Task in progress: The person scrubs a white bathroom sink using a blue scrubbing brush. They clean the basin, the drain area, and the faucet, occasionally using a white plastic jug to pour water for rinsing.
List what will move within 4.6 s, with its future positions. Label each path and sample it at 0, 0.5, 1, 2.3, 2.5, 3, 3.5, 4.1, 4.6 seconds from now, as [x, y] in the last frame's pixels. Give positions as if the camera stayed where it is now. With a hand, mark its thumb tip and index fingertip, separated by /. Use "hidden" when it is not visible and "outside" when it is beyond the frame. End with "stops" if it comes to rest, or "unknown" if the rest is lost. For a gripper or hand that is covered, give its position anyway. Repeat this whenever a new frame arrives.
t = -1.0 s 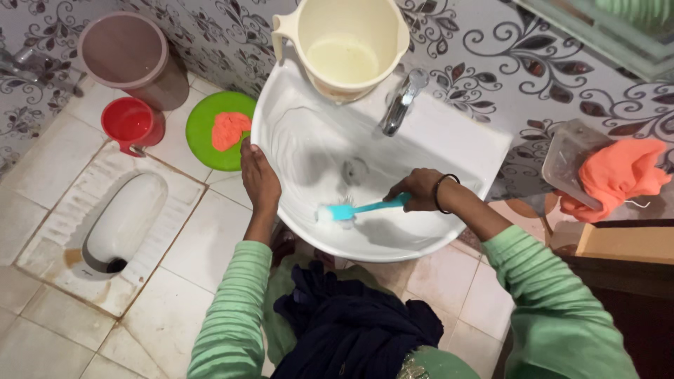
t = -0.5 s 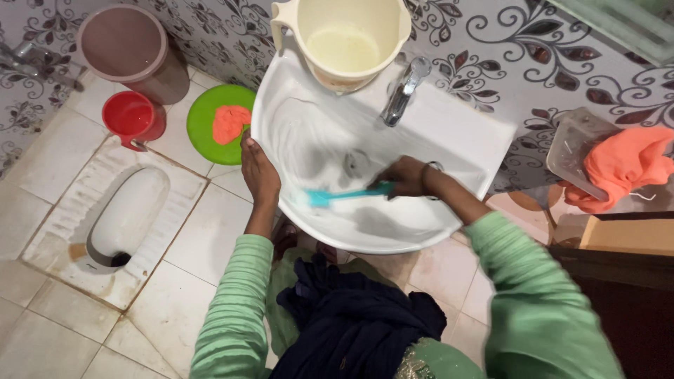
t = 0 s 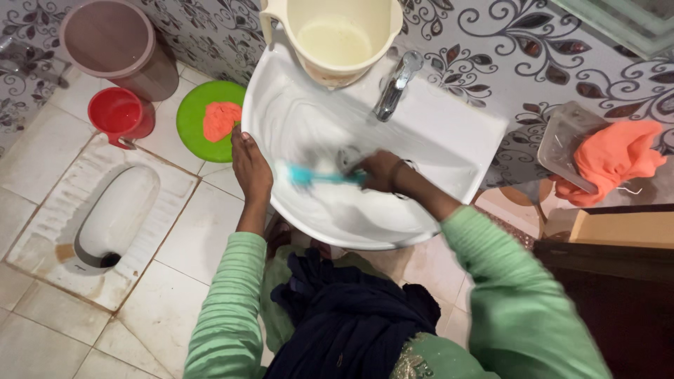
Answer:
blue scrubbing brush: [329, 178] [330, 141] [360, 155] [315, 93] [399, 150] [329, 116] [330, 128] [367, 165] [344, 149]
right hand: [367, 183]/[352, 171] [362, 164]/[347, 150] [382, 166]/[380, 162] [356, 133]/[344, 113] [416, 158]/[404, 147] [366, 143]/[353, 127] [366, 156]/[351, 141] [393, 173]/[390, 174] [364, 180]/[359, 170]

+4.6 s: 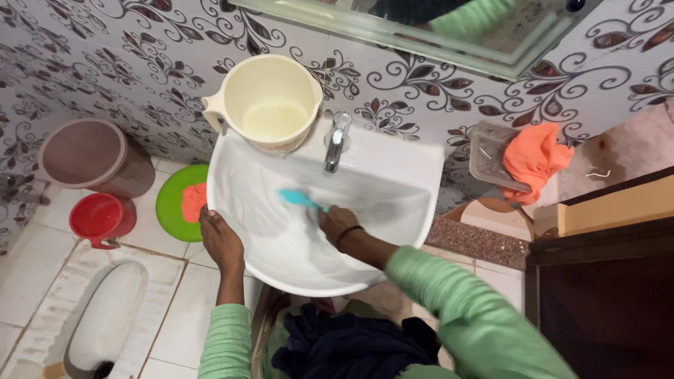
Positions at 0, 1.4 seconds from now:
blue scrubbing brush: [310, 204] [282, 232]
left hand: [211, 211]/[207, 204] [206, 149]/[206, 140]
right hand: [333, 228]/[327, 220] [320, 245]/[313, 235]

